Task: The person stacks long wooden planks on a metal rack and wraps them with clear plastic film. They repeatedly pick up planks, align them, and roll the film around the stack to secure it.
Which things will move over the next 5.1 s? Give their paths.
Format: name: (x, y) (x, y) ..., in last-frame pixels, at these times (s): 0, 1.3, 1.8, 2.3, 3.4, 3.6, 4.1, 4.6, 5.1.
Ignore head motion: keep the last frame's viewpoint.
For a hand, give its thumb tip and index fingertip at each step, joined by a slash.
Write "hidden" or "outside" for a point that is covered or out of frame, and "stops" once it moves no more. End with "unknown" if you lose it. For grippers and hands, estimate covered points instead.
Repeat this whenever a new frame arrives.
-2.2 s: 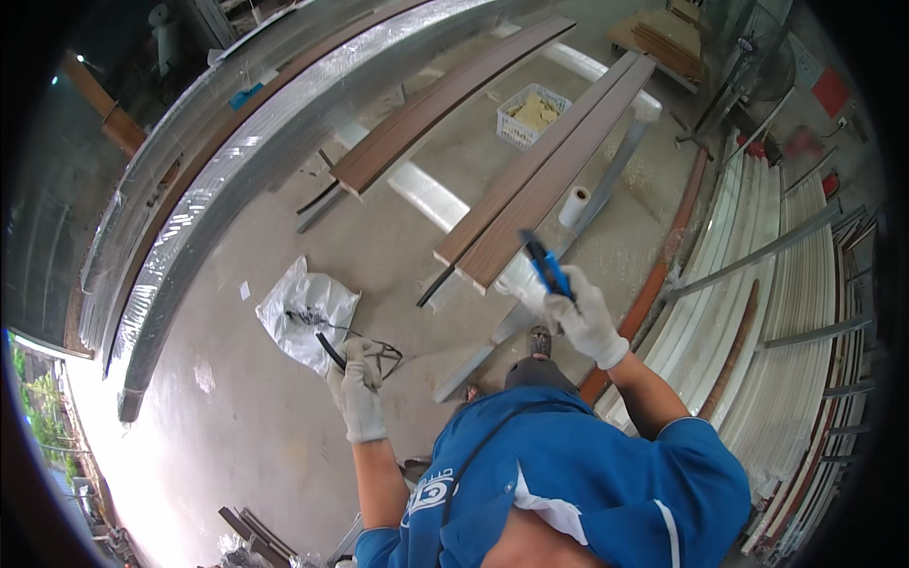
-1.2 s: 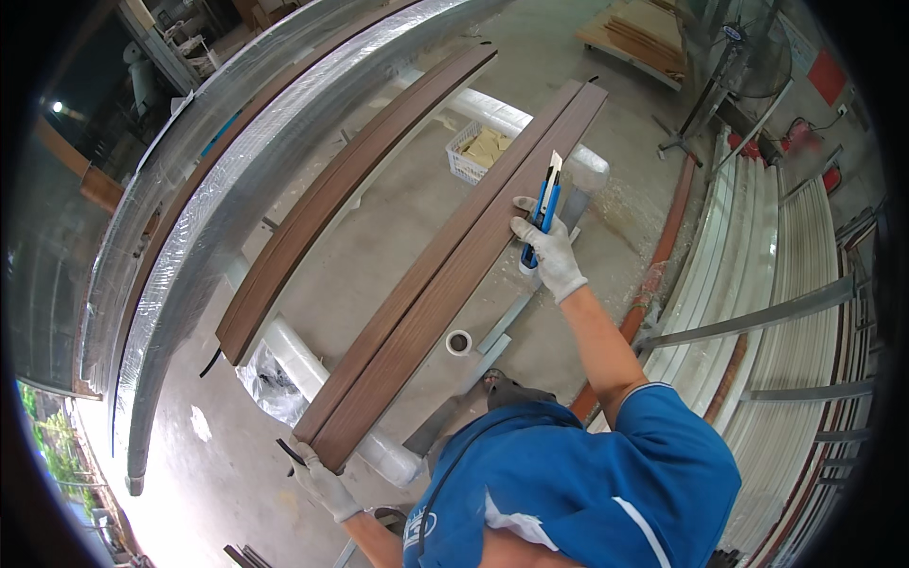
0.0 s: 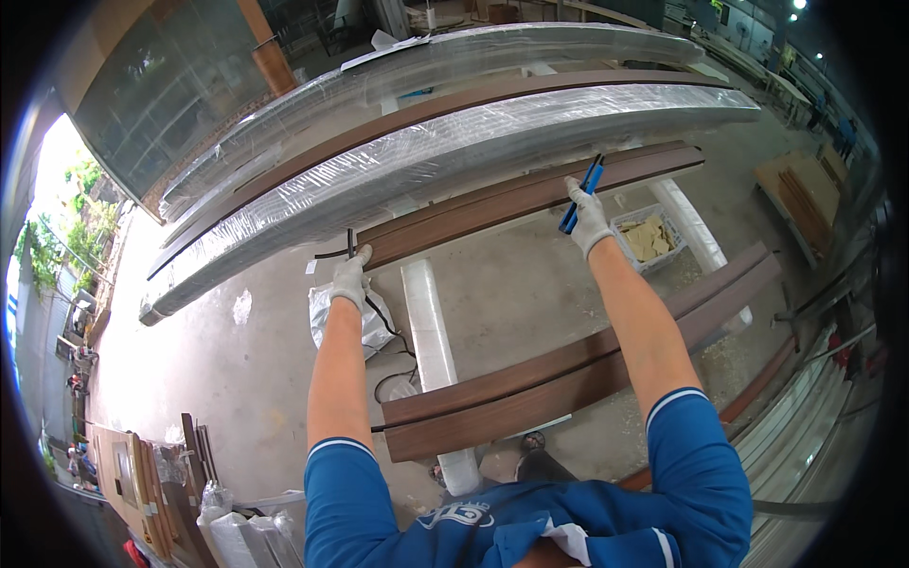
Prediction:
blue utility knife: (582, 195) (282, 187) stops
black rubber seal strip: (381, 315) (270, 375) (248, 395) (229, 413) (287, 407) (305, 394) hidden hidden hidden
short brown plank: (525, 196) (488, 208) stops
long brown plank: (412, 114) (412, 114) (412, 114) (412, 114) (412, 114) (412, 114) (412, 114) (361, 211) (397, 196)
left hand: (368, 243)/(366, 258) (138, 383)/(153, 378) unknown
right hand: (569, 179)/(568, 181) (279, 200)/(271, 182) (250, 357)/(235, 328) (267, 356)/(279, 331) (315, 338)/(321, 332) (325, 320)/(332, 314) (278, 335)/(290, 333) (317, 126)/(325, 120) (389, 103)/(406, 100)

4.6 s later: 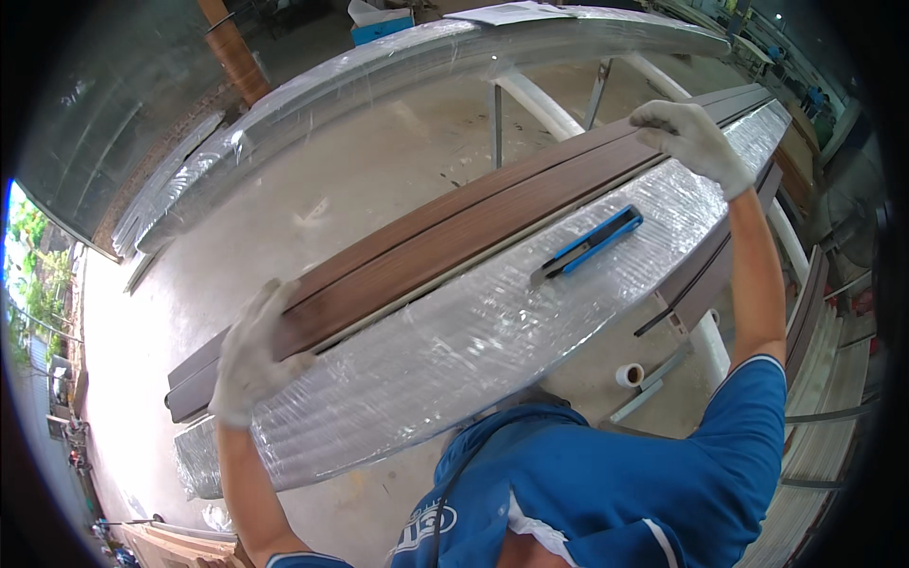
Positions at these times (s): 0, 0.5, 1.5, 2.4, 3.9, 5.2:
long brown plank: (476, 220) (514, 196) (581, 193) (644, 370) (707, 396) (724, 359)
left hand: (312, 367)/(280, 294) (323, 343)/(328, 265) (204, 415)/(198, 434) (317, 557)/(313, 549) outside (519, 538)/(500, 529)
right hand: (641, 135)/(634, 122) (653, 111)/(651, 107) (726, 141)/(714, 135) (740, 449)/(733, 431) (793, 378)/(766, 394) (793, 368)/(768, 374)

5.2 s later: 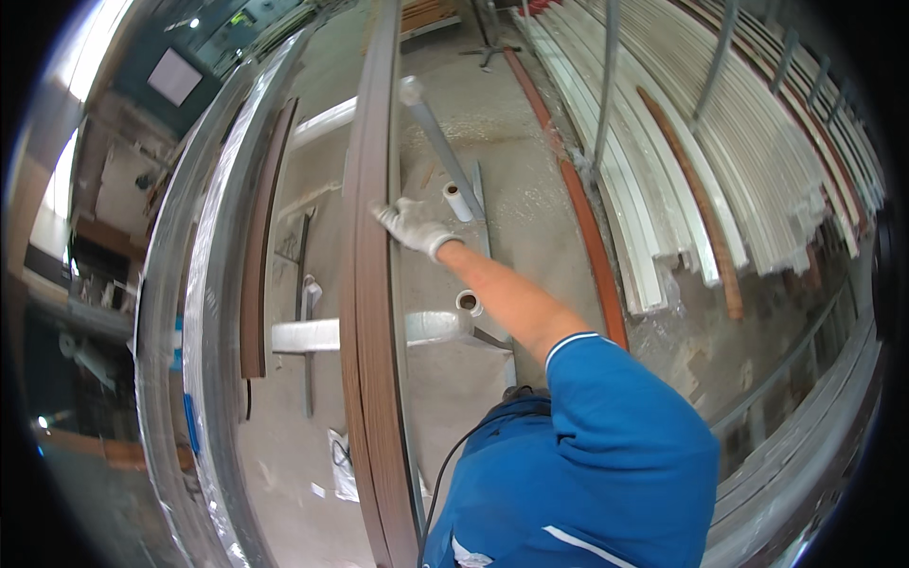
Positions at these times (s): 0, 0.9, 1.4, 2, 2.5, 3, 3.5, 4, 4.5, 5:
long brown plank: (372, 277) (434, 357) (444, 355) (458, 356) (438, 419) (429, 271) stops
long brown plank with cream underside: (208, 463) (208, 463) (208, 463) (208, 463) (208, 463) (208, 463) (208, 463) (208, 463) (219, 452) (221, 444)
left hand: (379, 552)/(382, 551) (385, 562)/outside (381, 549)/(399, 560) outside outside outside outside outside outside outside
right hand: (371, 203)/(402, 221) (389, 178)/(403, 201) (387, 170)/(411, 195) (355, 323)/(369, 280) (312, 496)/(306, 480) outside outside outside outside (166, 495)/(158, 467)

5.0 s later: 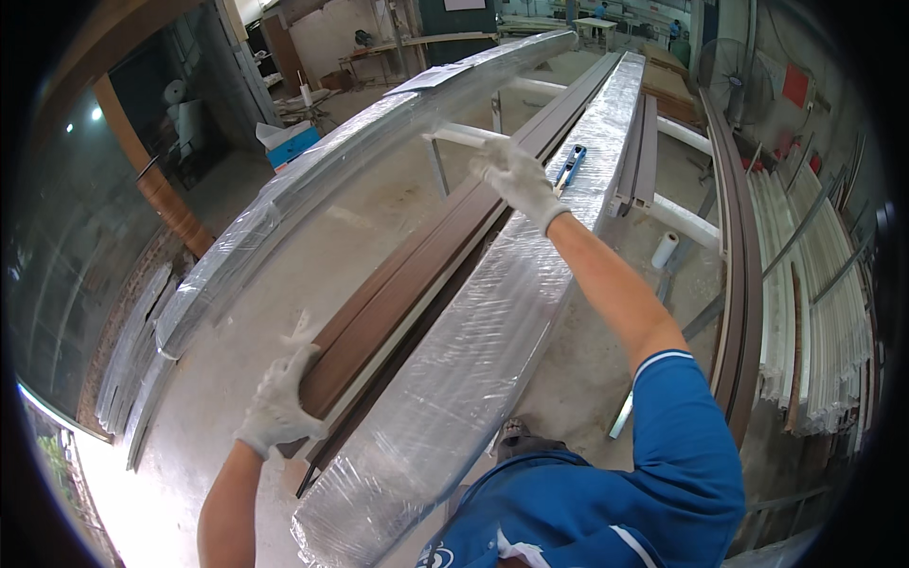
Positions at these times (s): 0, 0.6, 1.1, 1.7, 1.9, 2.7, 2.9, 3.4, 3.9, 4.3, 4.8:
long brown plank with cream underside: (462, 227) (458, 193) (513, 166) (545, 197) (558, 223) (569, 377) (562, 380) (578, 386) (550, 403) (547, 394) (542, 368)
left hand: (321, 426)/(315, 347) (310, 372)/(275, 288) (464, 200)/(414, 207) (449, 426)/(391, 410) (402, 550)/(367, 503) outside outside outside outside/(453, 567) outside/(449, 563) (459, 543)/(448, 530)
right hand: (469, 164)/(486, 142) (518, 113)/(509, 120) (587, 80)/(573, 84) (613, 124)/(599, 122) (645, 155)/(620, 150) (632, 406)/(612, 390) (617, 387)/(609, 370) (633, 351)/(628, 346) (763, 432)/(772, 393) (738, 485)/(740, 467) (732, 424)/(737, 404)

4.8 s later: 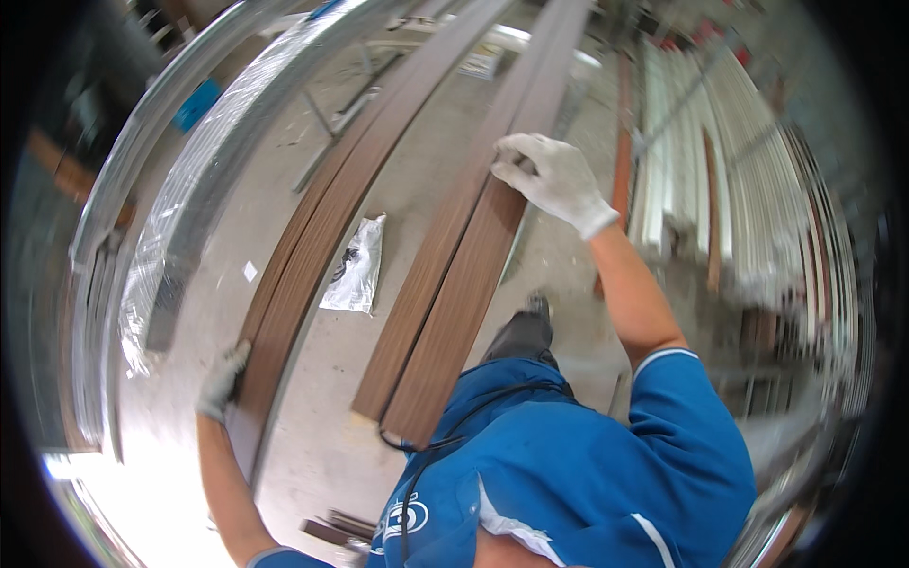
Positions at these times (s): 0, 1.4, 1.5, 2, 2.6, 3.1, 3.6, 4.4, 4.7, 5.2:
long brown plank with cream underside: (341, 185) (467, 31) (479, 26) (498, 16) outside outside outside (538, 28) (522, 45) (505, 49)
left hand: (246, 348)/(254, 347) (369, 237)/(334, 244) (375, 238)/(343, 236) (371, 275)/(351, 283) (437, 161)/(425, 174) (524, 113)/(491, 115) (529, 94)/(495, 102) (524, 41)/(512, 46) (581, 26)/(535, 7) (573, 25)/(538, 2)
right hand: (499, 173)/(505, 152) (492, 4)/(472, 4) (496, 4)/(484, 6) outside outside outside outside outside outside outside

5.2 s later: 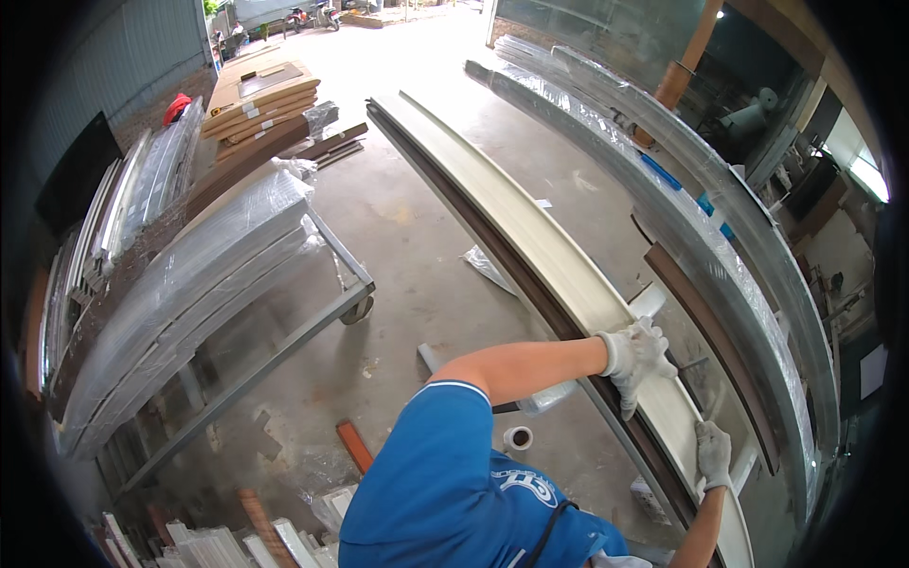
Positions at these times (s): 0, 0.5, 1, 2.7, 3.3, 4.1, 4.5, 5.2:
long brown plank with cream underside: (589, 298) (587, 314) (586, 322) (608, 339) (590, 228) (543, 210) (543, 210) hidden
left hand: (619, 415)/(666, 375) (614, 402)/(651, 365) (601, 408)/(639, 382) (588, 471)/(605, 454) (315, 392)/(310, 389) (321, 390)/(325, 398) (287, 333)/(287, 338) (282, 219)/(258, 229)
right hand: (699, 422)/(700, 435) (697, 419)/(695, 432) (690, 409)/(690, 425) (710, 447)/(714, 448) (566, 239)/(583, 223) (372, 132)/(382, 113) (307, 148)/(314, 139) (329, 121)/(332, 125)

